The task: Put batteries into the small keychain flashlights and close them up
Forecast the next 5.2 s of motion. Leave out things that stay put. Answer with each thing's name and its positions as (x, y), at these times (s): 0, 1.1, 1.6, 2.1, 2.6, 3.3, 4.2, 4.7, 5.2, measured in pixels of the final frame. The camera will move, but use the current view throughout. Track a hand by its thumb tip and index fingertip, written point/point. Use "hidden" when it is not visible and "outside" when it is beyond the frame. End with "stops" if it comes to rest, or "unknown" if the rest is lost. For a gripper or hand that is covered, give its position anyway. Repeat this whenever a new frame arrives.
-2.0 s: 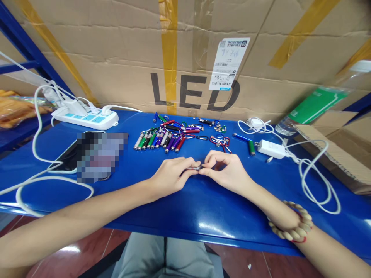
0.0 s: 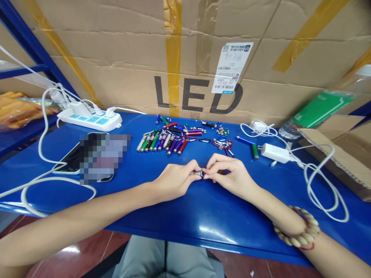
left hand: (197, 175)/(197, 176) (199, 169)/(206, 165) (198, 168)/(204, 167) (199, 173)/(203, 173) (197, 175)/(200, 176) (197, 172)/(197, 173) (197, 168)/(203, 167) (198, 172)/(203, 174) (197, 176)/(200, 178)
right hand: (204, 173)/(205, 180) (201, 169)/(210, 175) (204, 171)/(204, 167) (205, 172)/(207, 176) (200, 176)/(213, 181) (199, 172)/(209, 176) (205, 169)/(202, 163) (203, 175)/(205, 177) (200, 175)/(212, 182)

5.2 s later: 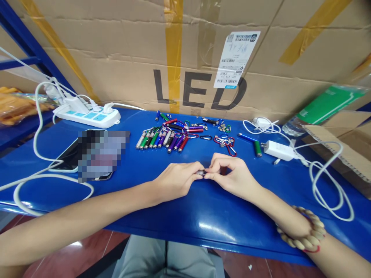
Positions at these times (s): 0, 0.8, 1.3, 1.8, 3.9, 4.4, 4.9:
silver keychain flashlight: (199, 173) (196, 168) (196, 168) (195, 164) (186, 158) stops
left hand: (198, 174)/(202, 177) (201, 171)/(205, 169) (203, 172)/(207, 168) (201, 167)/(203, 166) unknown
right hand: (201, 174)/(213, 180) (201, 168)/(209, 173) (224, 151)/(225, 153) (223, 149)/(220, 146) unknown

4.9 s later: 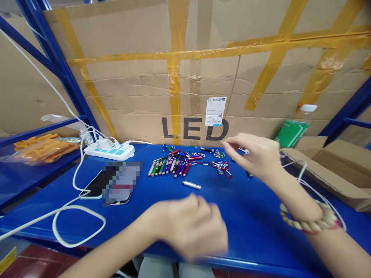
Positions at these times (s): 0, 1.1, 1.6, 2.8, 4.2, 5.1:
silver keychain flashlight: (191, 185) (196, 181) (197, 180) (195, 174) (198, 176) (195, 181)
left hand: (209, 213)/(212, 207) (200, 182)/(202, 179) (200, 183)/(202, 179) (199, 178)/(201, 169) (201, 179)/(205, 172) (198, 181)/(201, 176)
right hand: (228, 146)/(226, 148) (208, 187)/(209, 186) (207, 179)/(205, 180) (221, 168)/(219, 166) (218, 172)/(215, 171) (206, 184)/(204, 182)

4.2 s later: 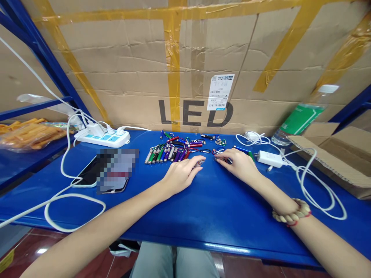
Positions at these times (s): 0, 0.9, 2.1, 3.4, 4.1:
left hand: (201, 167)/(205, 159) (197, 169)/(201, 164) (198, 166)/(200, 162) (193, 162)/(195, 162) (200, 167)/(204, 164)
right hand: (219, 160)/(215, 158) (206, 172)/(203, 170) (205, 177)/(204, 174) (205, 175)/(205, 173) (207, 169)/(205, 164)

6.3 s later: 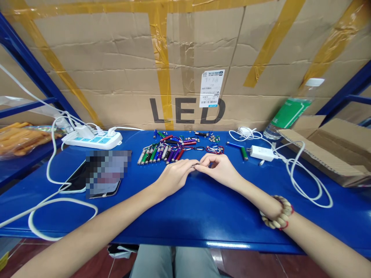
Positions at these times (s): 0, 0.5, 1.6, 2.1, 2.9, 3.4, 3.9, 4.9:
left hand: (194, 167)/(199, 164) (193, 167)/(199, 167) (194, 172)/(193, 175) (194, 171)/(193, 174) (194, 167)/(196, 164) (191, 163)/(193, 158) (192, 164)/(196, 161) (193, 165)/(196, 162)
right hand: (194, 166)/(202, 171) (197, 168)/(200, 170) (198, 172)/(204, 176) (196, 170)/(205, 174) (196, 168)/(200, 166) (198, 169)/(196, 161) (198, 170)/(195, 168) (197, 170)/(194, 169)

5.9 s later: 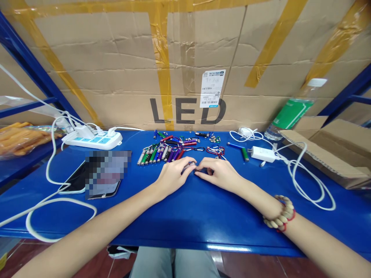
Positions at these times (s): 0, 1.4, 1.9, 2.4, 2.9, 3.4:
right hand: (197, 173)/(196, 173) (196, 175)/(194, 175) (198, 169)/(195, 167) (198, 167)/(195, 162) (200, 169)/(198, 169) (200, 169)/(198, 168)

